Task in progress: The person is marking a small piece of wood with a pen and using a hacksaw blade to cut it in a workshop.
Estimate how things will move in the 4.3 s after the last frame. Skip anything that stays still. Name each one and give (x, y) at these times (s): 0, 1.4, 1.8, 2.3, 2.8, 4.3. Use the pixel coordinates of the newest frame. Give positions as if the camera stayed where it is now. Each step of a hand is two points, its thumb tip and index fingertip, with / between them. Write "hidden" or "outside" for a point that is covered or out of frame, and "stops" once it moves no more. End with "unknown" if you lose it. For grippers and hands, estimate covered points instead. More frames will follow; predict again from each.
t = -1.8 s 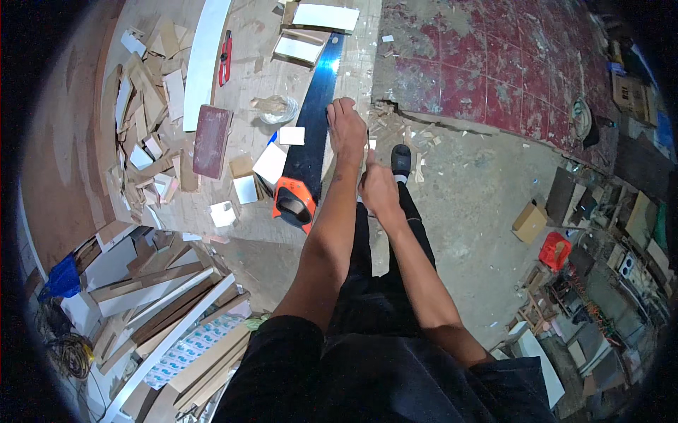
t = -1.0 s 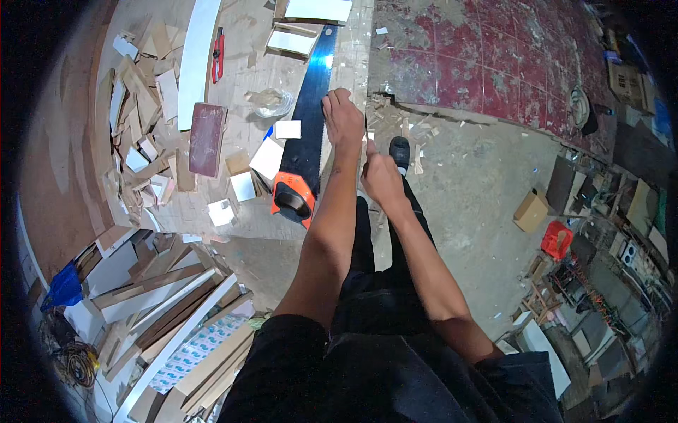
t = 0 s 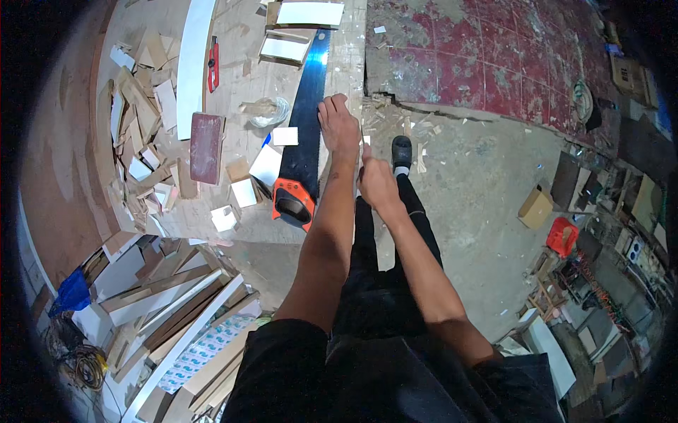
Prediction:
thin hacksaw blade: (361, 131) (357, 151) (360, 135) (359, 135) (357, 143) (353, 149)
right hand: (364, 177)/(368, 150) (361, 183)/(365, 156) (362, 178)/(365, 152) (363, 177)/(363, 152) (362, 178)/(364, 156) (366, 181)/(363, 163)

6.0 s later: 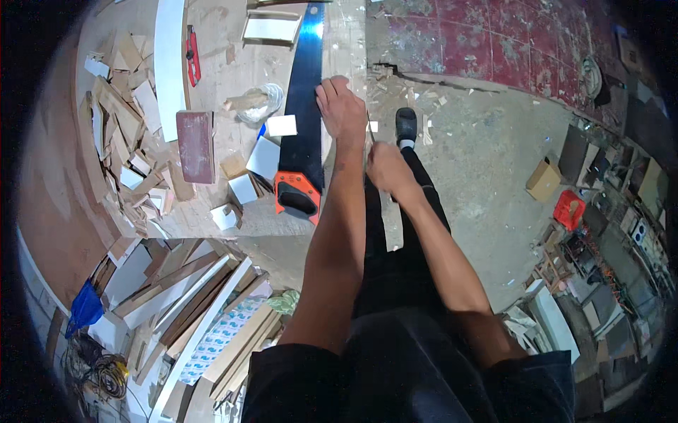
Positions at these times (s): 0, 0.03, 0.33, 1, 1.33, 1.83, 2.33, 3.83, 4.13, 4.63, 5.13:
thin hacksaw blade: (371, 129) (371, 125) (371, 124) (367, 133) (362, 139) (365, 116) (363, 116) (362, 132) (363, 129) (363, 131) (365, 124)

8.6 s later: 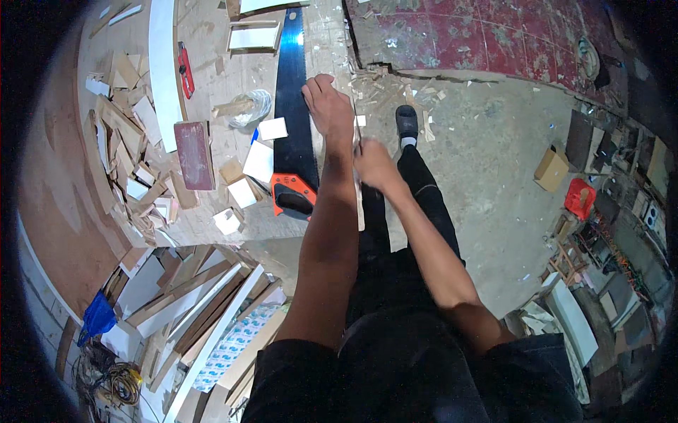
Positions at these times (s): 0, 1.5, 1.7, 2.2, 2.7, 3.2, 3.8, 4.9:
thin hacksaw blade: (357, 123) (360, 124) (358, 134) (359, 141) (369, 128) (382, 73) (368, 94) (379, 92)
right hand: (355, 154)/(357, 158) (366, 156)/(367, 155) (369, 164)/(371, 165) (361, 165)/(364, 168) (368, 121)/(363, 136) (373, 97)/(377, 99) (356, 117)/(355, 127) (359, 118)/(355, 126)

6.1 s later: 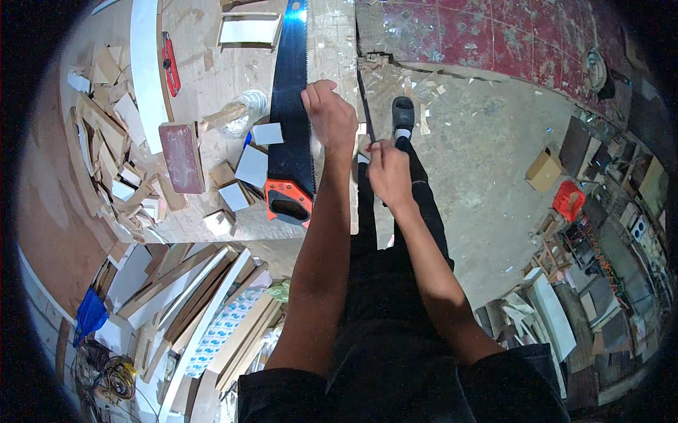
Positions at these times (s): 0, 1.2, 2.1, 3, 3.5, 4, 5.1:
thin hacksaw blade: (367, 111) (360, 132) (359, 146) (359, 129) (359, 136) (355, 139) (401, 104)
right hand: (375, 144)/(371, 154) (362, 160)/(365, 160) (360, 162)/(361, 165) (357, 159)/(359, 161) (357, 162)/(358, 163) (355, 163)/(356, 165) (380, 129)/(380, 135)

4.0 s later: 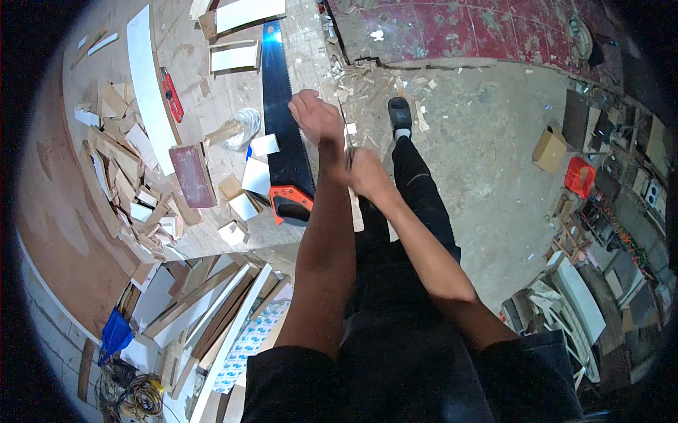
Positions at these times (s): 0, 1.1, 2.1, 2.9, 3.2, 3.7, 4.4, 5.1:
thin hacksaw blade: (349, 142) (384, 102) (365, 99) (360, 157) (387, 107) (426, 92) (447, 211) (422, 420)
small pale wood block: (352, 128) (352, 128) (352, 132) (363, 149) (372, 136) (408, 160) (390, 330) outside
left hand: (318, 102)/(317, 96) (322, 101)/(320, 94) (317, 103)/(317, 95) (316, 102)/(319, 97) (317, 102)/(318, 95) (319, 101)/(318, 94) (382, 331)/(378, 315) (345, 414)/(346, 409)
right hand: (351, 164)/(353, 166) (368, 128)/(370, 134) (352, 129)/(348, 133) (366, 138)/(358, 146) (379, 133)/(370, 138) (413, 160)/(405, 151) (393, 301)/(398, 282) (370, 403)/(368, 394)

